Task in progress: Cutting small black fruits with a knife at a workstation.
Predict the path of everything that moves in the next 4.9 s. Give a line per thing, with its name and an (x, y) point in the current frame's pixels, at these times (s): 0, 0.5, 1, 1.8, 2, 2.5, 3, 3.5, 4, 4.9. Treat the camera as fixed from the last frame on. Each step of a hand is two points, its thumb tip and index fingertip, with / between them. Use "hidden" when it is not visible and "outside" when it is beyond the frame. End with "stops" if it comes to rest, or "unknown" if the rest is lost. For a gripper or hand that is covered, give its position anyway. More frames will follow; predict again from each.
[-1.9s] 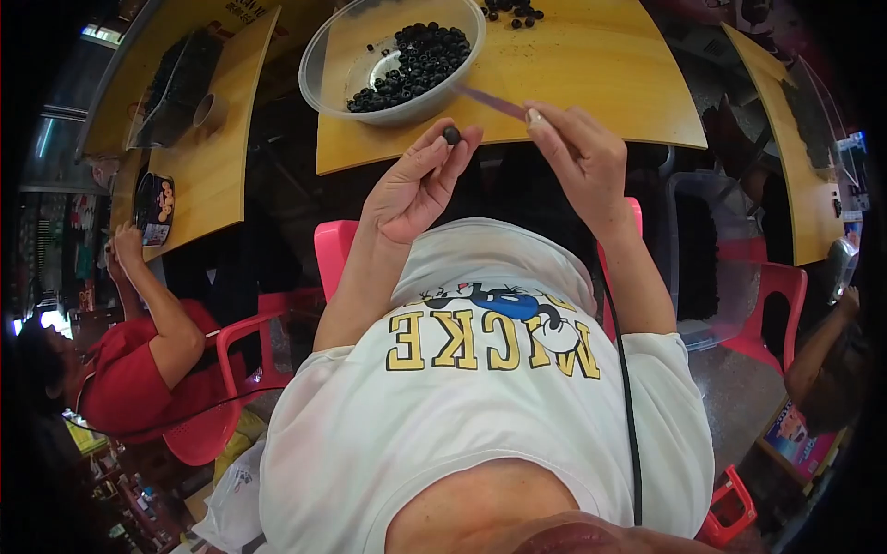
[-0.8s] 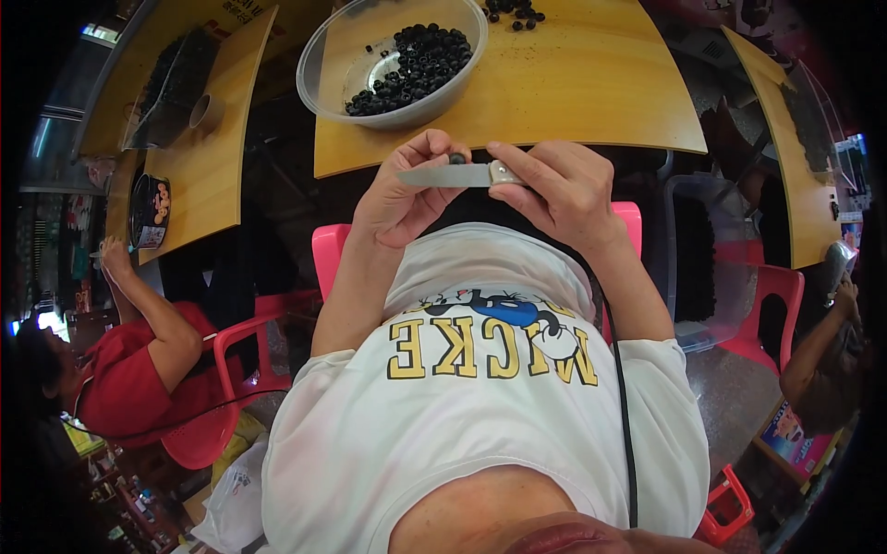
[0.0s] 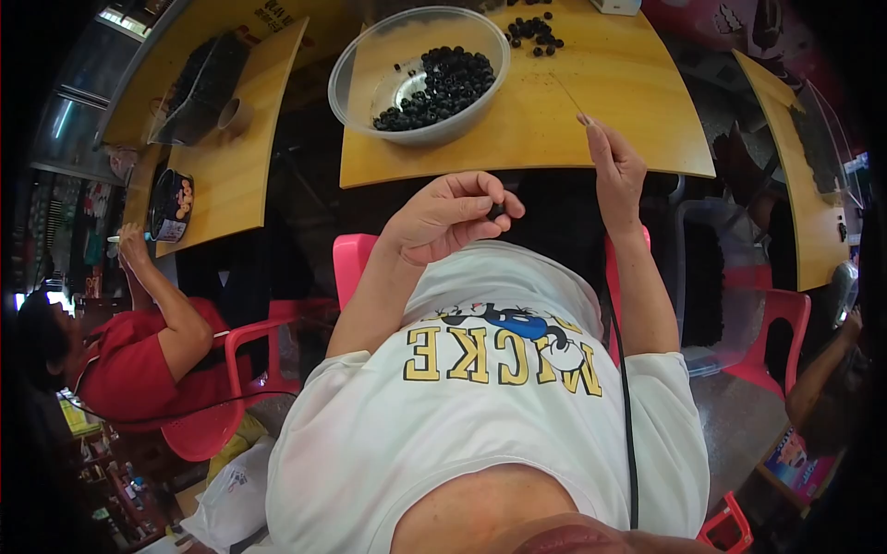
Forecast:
small steel knife: (577, 107) (587, 107) (583, 109) (666, 127) (655, 122) (633, 108) (613, 106) (602, 129) (543, 174) (516, 205)
small black fruit: hidden hidden hidden hidden hidden hidden (409, 48) (503, 103) (522, 149) (521, 164)
left hand: (485, 197)/(495, 195) outside outside (431, 127)/(449, 91) (435, 127)/(460, 105) (426, 82)/(438, 72) (405, 55)/(417, 48) (488, 102)/(495, 96) (506, 143)/(518, 142) (505, 161)/(513, 155)
right hand: (592, 130)/(585, 119) (601, 126)/(583, 135) (611, 132)/(593, 125) (678, 136)/(649, 130) (665, 127)/(640, 125) (643, 117)/(618, 120) (624, 114)/(602, 117) (615, 138)/(583, 139) (567, 188)/(569, 157) (535, 193)/(530, 162)

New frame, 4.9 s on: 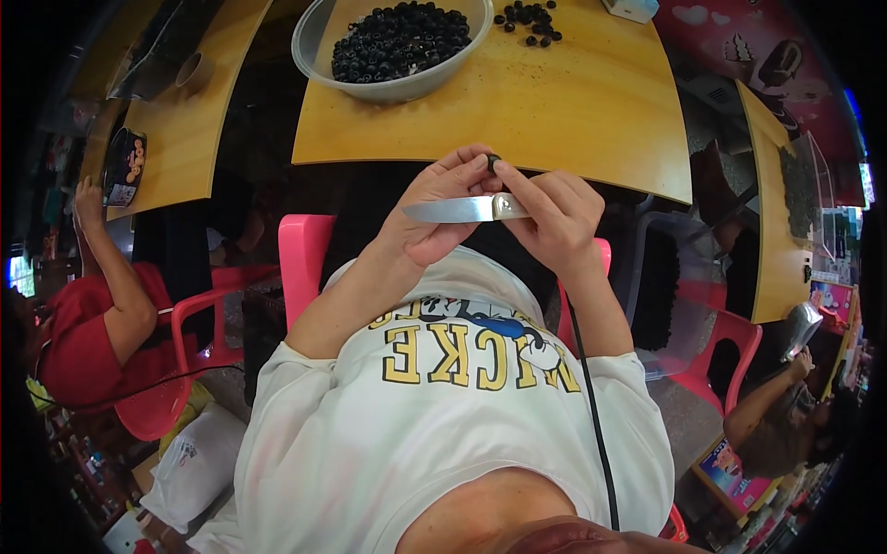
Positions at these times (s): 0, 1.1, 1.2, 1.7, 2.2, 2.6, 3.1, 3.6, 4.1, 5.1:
small steel knife: (480, 209) (546, 127) (544, 126) (530, 135) (496, 185) (495, 179) (498, 177) (551, 124) (606, 111) (578, 109)
small black fruit: (492, 163) (477, 161) (480, 159) (482, 160) (481, 157) (479, 158) (480, 158) (478, 171) (487, 191) hidden
left hand: (474, 157)/(485, 151) (463, 155)/(478, 145) (464, 154)/(481, 145) (470, 161)/(481, 149) (462, 151)/(477, 142) (459, 153)/(473, 146) (461, 158)/(472, 148) (468, 166)/(490, 145) (471, 178)/(483, 172) (392, 60)/(394, 51)
right hand: (502, 197)/(503, 166) (546, 152)/(559, 133) (556, 147)/(566, 131) (544, 151)/(550, 133) (514, 197)/(524, 163) (513, 195)/(525, 161) (513, 192)/(523, 159) (566, 143)/(568, 129) (616, 130)/(588, 124) (595, 131)/(572, 133)

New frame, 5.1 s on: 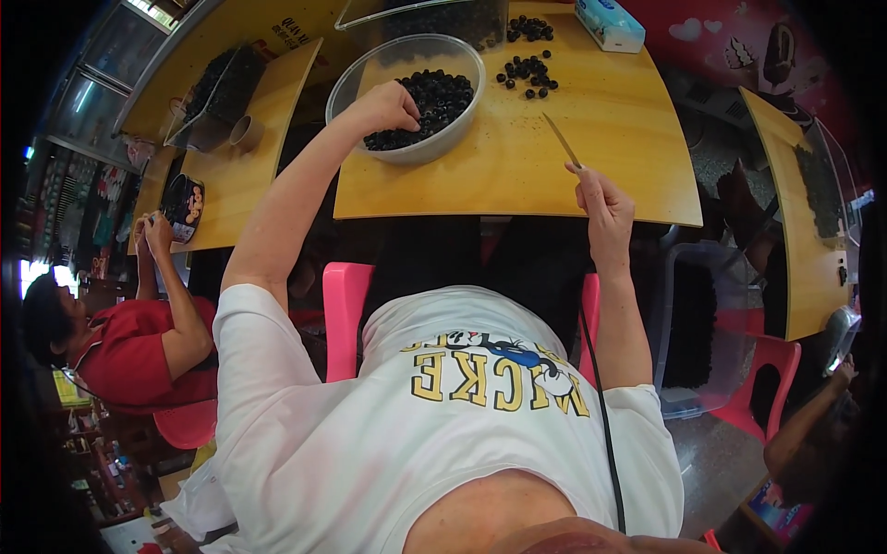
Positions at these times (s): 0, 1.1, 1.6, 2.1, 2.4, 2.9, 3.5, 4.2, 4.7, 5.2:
small steel knife: (571, 154) (568, 157) (540, 187) (507, 223) (503, 225) (504, 219) (547, 170) (505, 224) (499, 220) (535, 178)
small black fruit: hidden (422, 86) (500, 200) (496, 203) (496, 207) (489, 201) (489, 203) (485, 200) (486, 204) (475, 204)
left hand: (413, 127)/(415, 118) (423, 99)/(423, 90) (491, 200)/(504, 179) (480, 198)/(495, 190) (477, 199)/(495, 193) (470, 197)/(487, 194) (476, 201)/(495, 189) (470, 203)/(480, 190) (468, 201)/(481, 196) (464, 202)/(476, 191)

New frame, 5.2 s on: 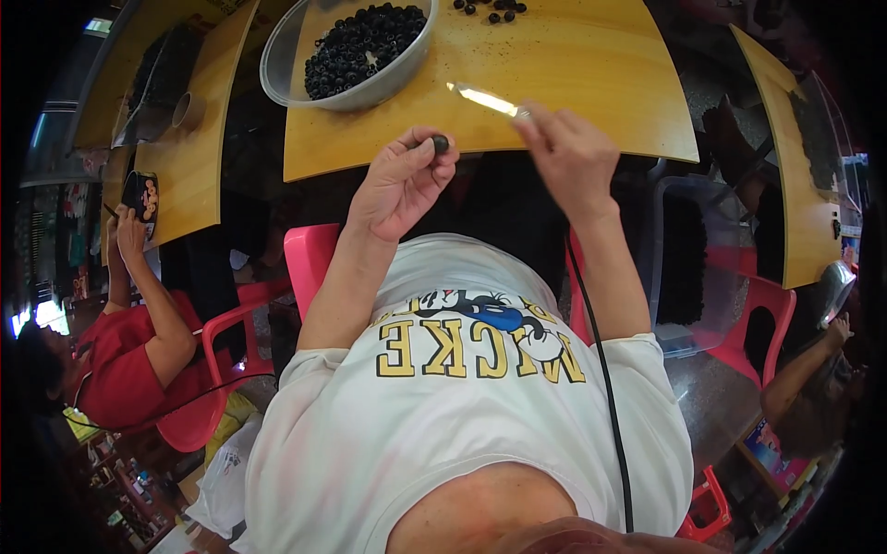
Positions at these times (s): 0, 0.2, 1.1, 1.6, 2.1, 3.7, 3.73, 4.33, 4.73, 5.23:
small steel knife: (509, 108) (517, 95) (495, 63) (580, 79) (589, 89) (467, 154) (467, 154) (532, 90) (528, 92) (479, 159)
small black fruit: hidden hidden hidden hidden (355, 10) (446, 138) (444, 136) (448, 140) (456, 148) (448, 141)
left hand: (425, 143)/(438, 129) (433, 140)/(452, 121) (312, 99)/(329, 92) (349, 38)/(350, 31) (345, 11)/(353, 9) (419, 136)/(439, 129) (417, 136)/(438, 129) (428, 136)/(446, 130) (436, 146)/(447, 133) (428, 145)/(437, 129)
right hand: (519, 132)/(527, 109) (541, 113)/(538, 102) (522, 74)/(497, 83) (598, 96)/(570, 95) (603, 105)/(572, 102) (491, 174)/(497, 131) (490, 173)/(496, 131) (544, 111)/(551, 96) (546, 108)/(552, 95) (504, 169)/(506, 129)

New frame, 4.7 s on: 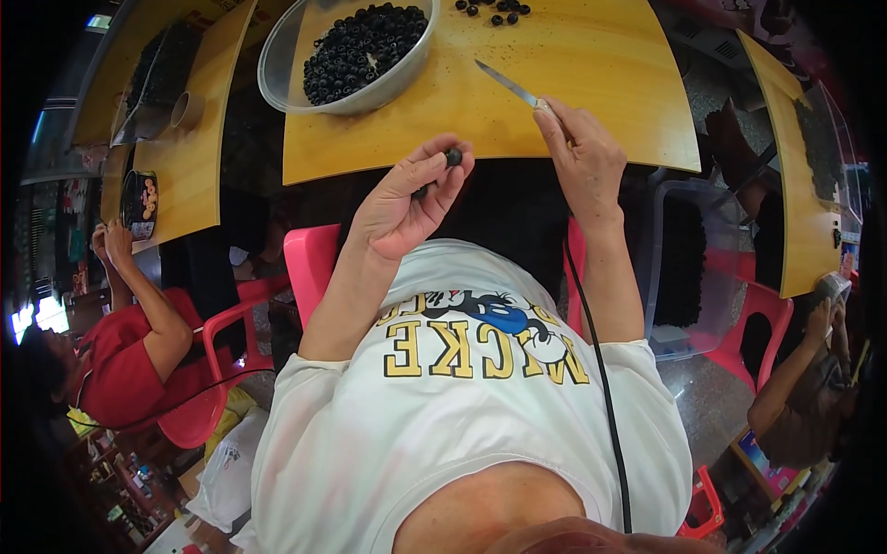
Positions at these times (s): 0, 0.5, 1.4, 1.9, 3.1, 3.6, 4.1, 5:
small steel knife: (528, 98) (476, 170) (499, 138) (520, 111) (471, 160) (534, 90) stops
small black fruit: (453, 157) (445, 149) (445, 172) (440, 149) (433, 144) (441, 158) (421, 223) hidden
left hand: (433, 155)/(445, 141) (425, 154)/(434, 137) (431, 173)/(446, 149) (425, 155)/(438, 137) (412, 147)/(422, 141) (426, 158)/(444, 139) (442, 186)/(445, 204) (360, 1)/outside
right hand: (546, 115)/(552, 102) (501, 179)/(504, 139) (524, 153)/(524, 121) (542, 127)/(543, 106) (493, 175)/(496, 141) (550, 112)/(557, 95) (559, 110)/(564, 96) (557, 110)/(563, 95)

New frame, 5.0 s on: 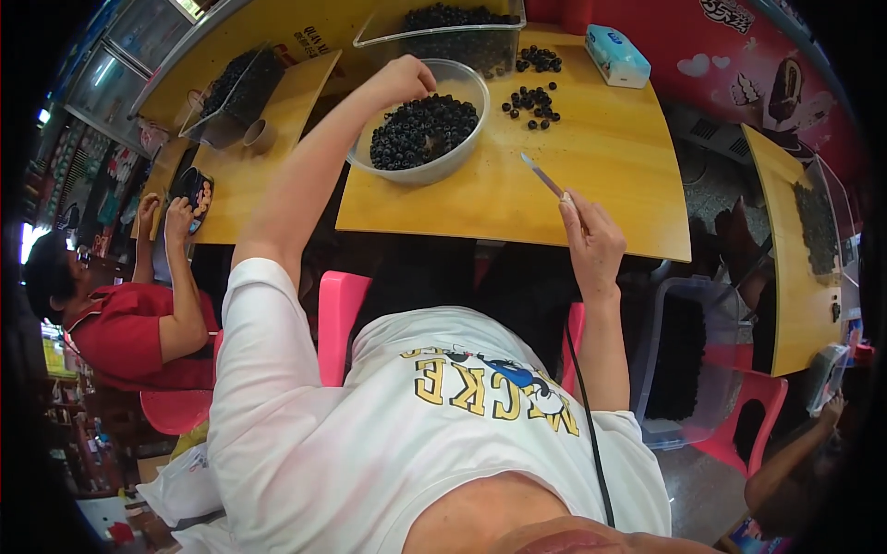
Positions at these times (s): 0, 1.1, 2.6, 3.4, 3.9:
small steel knife: (553, 187) (548, 193) (506, 234) stops
left hand: (426, 89)/(434, 85) (401, 117)/(408, 107) (469, 204)/(484, 197) (469, 210)/(481, 208) (468, 211)/(477, 208)
right hand: (567, 206)/(573, 193) (562, 209)/(567, 196) (523, 247)/(531, 218) stops

